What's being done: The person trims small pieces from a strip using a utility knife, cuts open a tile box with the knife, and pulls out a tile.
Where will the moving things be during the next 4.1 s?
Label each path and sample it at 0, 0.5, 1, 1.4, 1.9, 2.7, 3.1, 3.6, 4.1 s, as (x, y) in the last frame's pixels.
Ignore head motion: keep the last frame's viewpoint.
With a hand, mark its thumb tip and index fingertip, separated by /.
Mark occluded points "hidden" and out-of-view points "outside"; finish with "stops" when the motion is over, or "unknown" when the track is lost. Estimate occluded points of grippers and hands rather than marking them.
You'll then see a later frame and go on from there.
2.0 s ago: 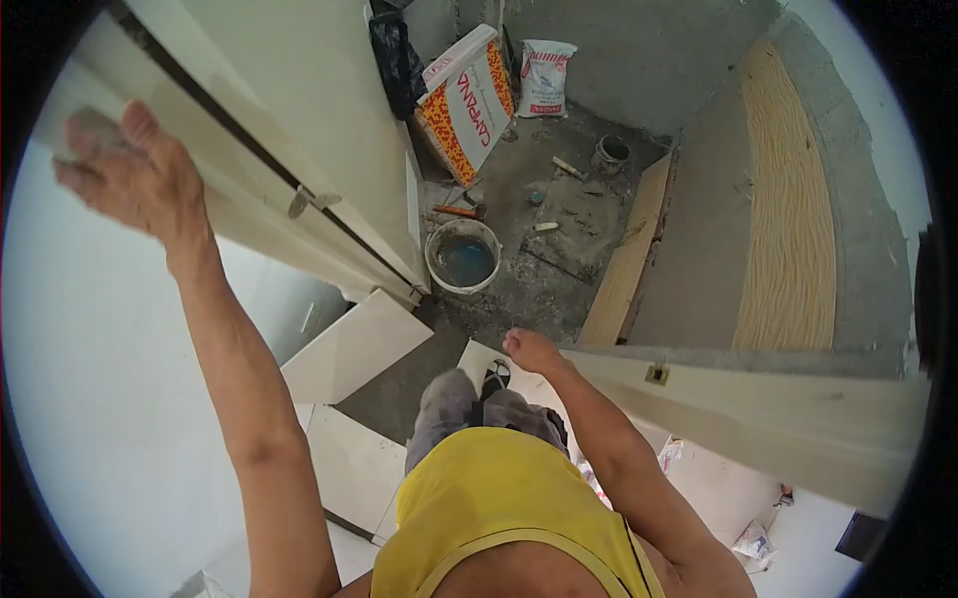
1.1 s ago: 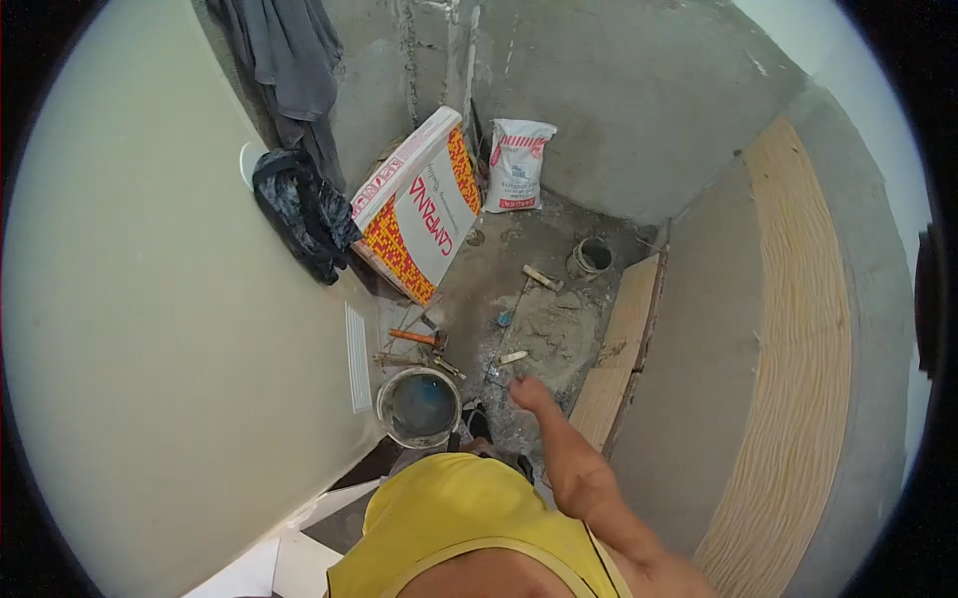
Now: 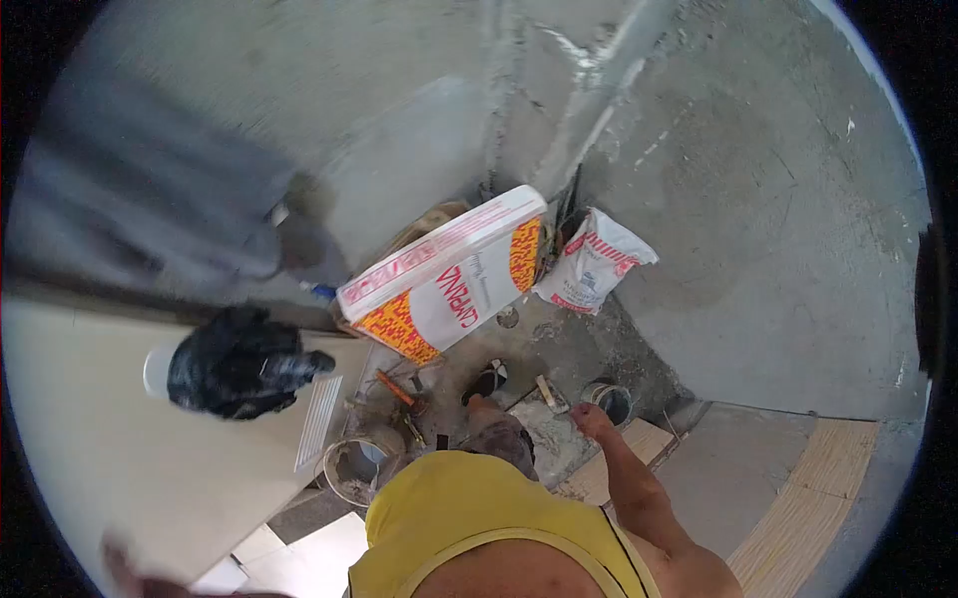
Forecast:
left hand: (138, 584)/(108, 528) (408, 322)/(398, 319) (489, 275)/(477, 273) (520, 253)/(503, 244) (516, 283)/(508, 276) (649, 278)/(647, 268) (655, 298)/(652, 293) (611, 356)/(616, 354) (431, 390)/(427, 393)
right hand: (572, 413)/(575, 413) (614, 457)/(613, 452) (600, 435)/(600, 434) (559, 458)/(559, 458) (471, 475)/(473, 476) (397, 362)/(391, 368) (455, 280)/(457, 283) (410, 411)/(410, 405) (411, 393)/(411, 387)

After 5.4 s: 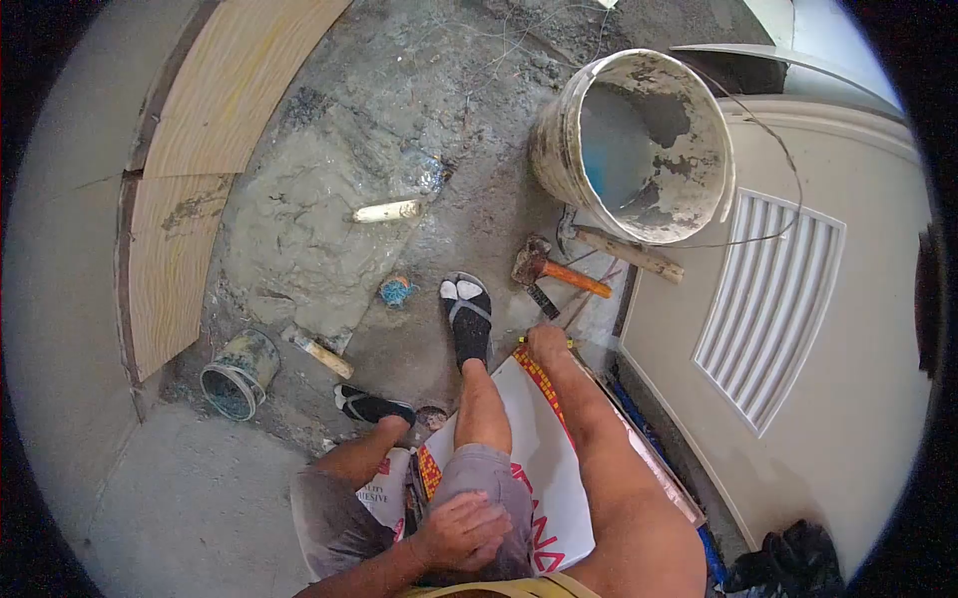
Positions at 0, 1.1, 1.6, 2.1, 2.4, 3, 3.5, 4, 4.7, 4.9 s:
yellow and black utility knife: (546, 342) outside hidden hidden hidden hidden hidden hidden hidden hidden
right hand: (531, 340)/(535, 343) outside unknown

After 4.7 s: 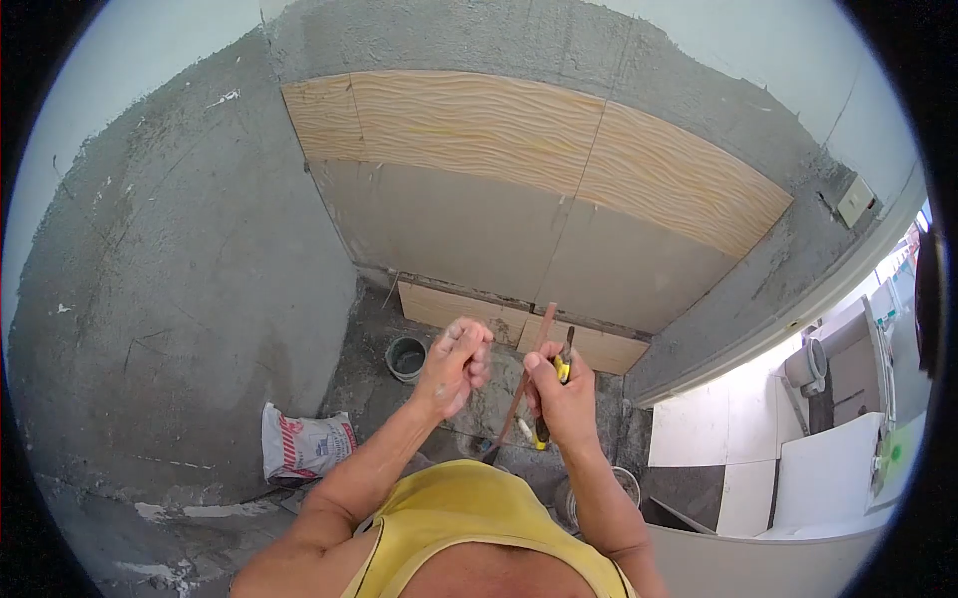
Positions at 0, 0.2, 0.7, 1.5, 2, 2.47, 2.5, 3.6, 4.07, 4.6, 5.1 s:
yellow and black utility knife: (555, 389) (541, 401) (552, 396) (551, 422) (538, 442) (530, 469) (530, 471) (649, 454) (527, 419) (656, 393) (541, 377)
long pink plastic strip: (521, 389) (508, 392) (512, 402) (507, 384) (419, 390) (417, 395) (417, 396) hidden (492, 426) (554, 361) (410, 386)
left hand: (472, 327)/(478, 337) (470, 349)/(477, 351) (513, 364)/(520, 367) (520, 386)/(513, 386) (517, 405)/(529, 367) (498, 435)/(514, 416) (496, 437)/(513, 418) (465, 404)/(464, 407) (475, 327)/(467, 336) (404, 374)/(406, 392) (414, 370)/(405, 378)
right hand: (531, 357)/(536, 362) (515, 367)/(521, 373) (530, 363)/(534, 369) (566, 380)/(549, 392) (538, 382)/(522, 419) (516, 419)/(513, 460) (515, 421)/(512, 462) (654, 398)/(648, 426) (504, 389)/(508, 394) (704, 330)/(689, 328) (615, 298)/(595, 294)

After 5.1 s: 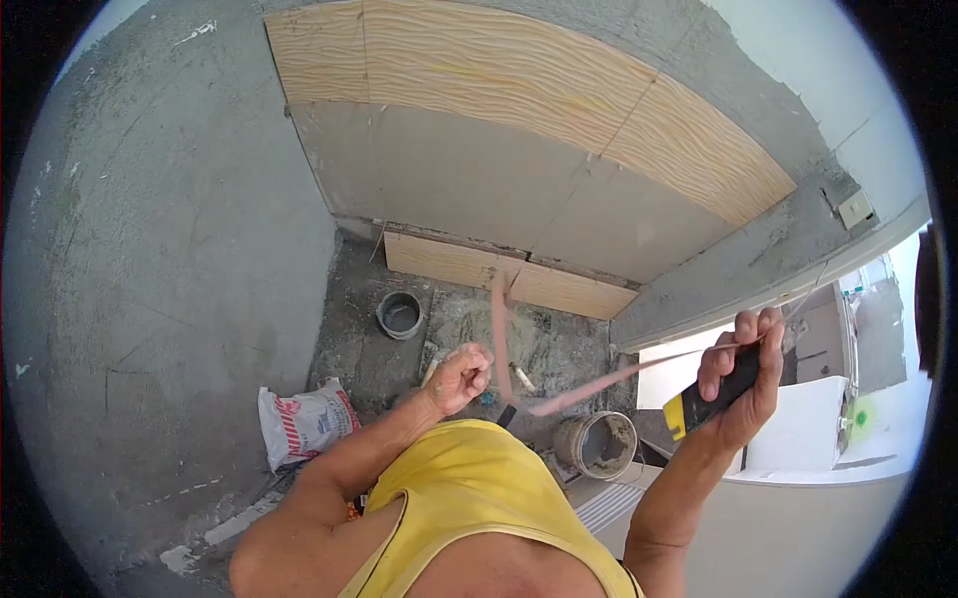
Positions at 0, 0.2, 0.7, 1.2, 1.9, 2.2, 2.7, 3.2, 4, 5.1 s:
yellow and black utility knife: (716, 389) (673, 403) (654, 431) (669, 454) (688, 430) (699, 440) (688, 425) (690, 441) (669, 451) (727, 511)
long pink plastic strip: (561, 402) (510, 412) (459, 424) (492, 393) (665, 394) (663, 404) (684, 385) (682, 389) (662, 402) hidden
left hand: (481, 355)/(470, 364) (458, 351)/(453, 360) (395, 324)/(412, 317) (362, 265)/(381, 272) (643, 421)/(623, 419) (639, 414)/(614, 412) (691, 387)/(673, 384) (695, 400)/(691, 385) (675, 421)/(677, 389) (581, 456)/(561, 446)
right hand: (782, 332)/(766, 324) (749, 339)/(728, 334) (722, 384)/(708, 379) (689, 424)/(685, 429) (722, 384)/(671, 406) (717, 386)/(684, 415) (708, 370)/(675, 396) (703, 384)/(674, 422) (676, 407)/(650, 429) (739, 470)/(732, 488)

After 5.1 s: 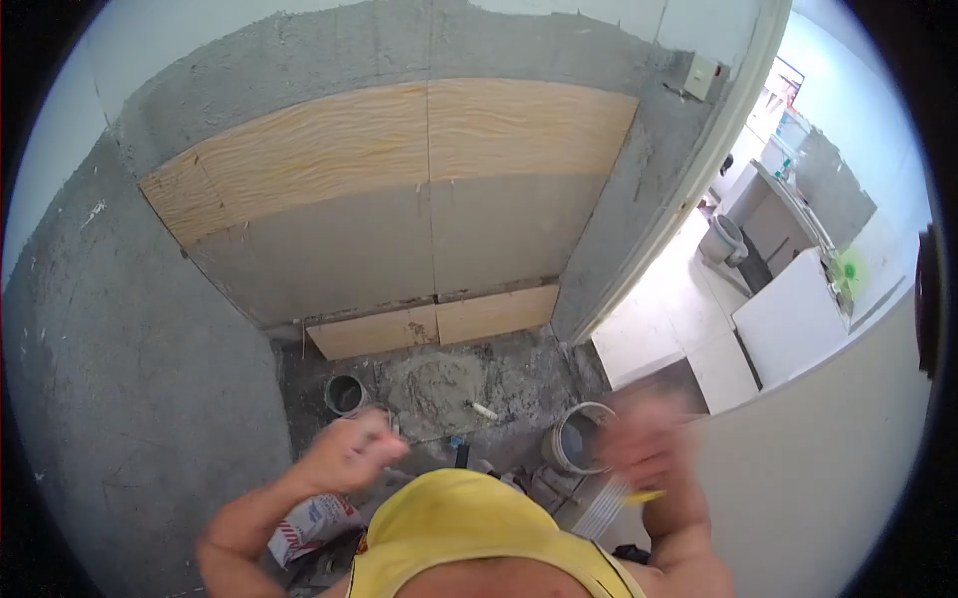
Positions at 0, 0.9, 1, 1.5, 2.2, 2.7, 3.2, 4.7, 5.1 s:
yellow and black utility knife: (647, 460) (457, 402) (464, 393) (472, 381) (505, 356) (495, 345) (486, 385) (680, 397) (476, 413)
long pink plastic strip: hidden (424, 397) (430, 392) (433, 389) (455, 361) (436, 380) (434, 373) (408, 387) (436, 384)
left hand: (401, 448)/(389, 445) (372, 333)/(383, 347) (368, 337)/(376, 348) (390, 345)/(397, 356) (447, 370)/(447, 382) (453, 377)/(448, 379) (437, 376)/(433, 380) (374, 422)/(365, 425) (416, 336)/(425, 346)
right hand: (637, 407)/(641, 431) (426, 383)/(433, 378) (435, 374)/(440, 373) (443, 362)/(447, 365) (481, 326)/(481, 328) (472, 329)/(482, 326) (470, 358)/(468, 380) (669, 368)/(656, 395) (443, 398)/(446, 387)

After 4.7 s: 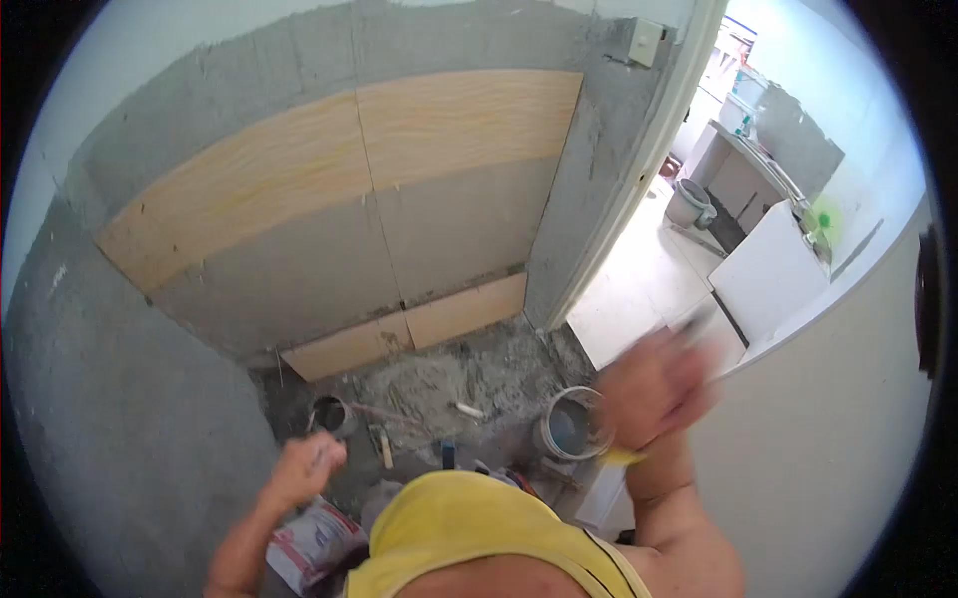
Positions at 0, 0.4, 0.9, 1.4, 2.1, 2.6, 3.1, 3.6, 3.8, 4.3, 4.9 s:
yellow and black utility knife: (653, 392) (437, 435) (431, 423) (502, 423) (531, 420) (503, 427) (507, 437) (523, 471) (525, 479) (518, 482) (515, 477)
long pink plastic strip: (371, 413) (391, 413) (384, 388) (474, 372) (501, 371) (476, 383) (482, 387) hidden hidden hidden hidden
left hand: (342, 453)/(336, 456) (360, 368)/(373, 376) (335, 345)/(363, 358) (433, 361)/(438, 371) (505, 377)/(491, 389) (477, 394)/(465, 397) (477, 397)/(462, 397) (469, 432)/(491, 398) (470, 446)/(493, 410) (454, 453)/(455, 436) (452, 446)/(463, 430)
right hand: (638, 362)/(626, 393) (401, 424)/(404, 412) (401, 402)/(406, 398) (477, 397)/(485, 394) (536, 383)/(520, 393) (500, 379)/(485, 395) (499, 384)/(493, 405) (487, 421)/(495, 459) (482, 433)/(496, 471) (472, 438)/(486, 477) (467, 432)/(483, 470)

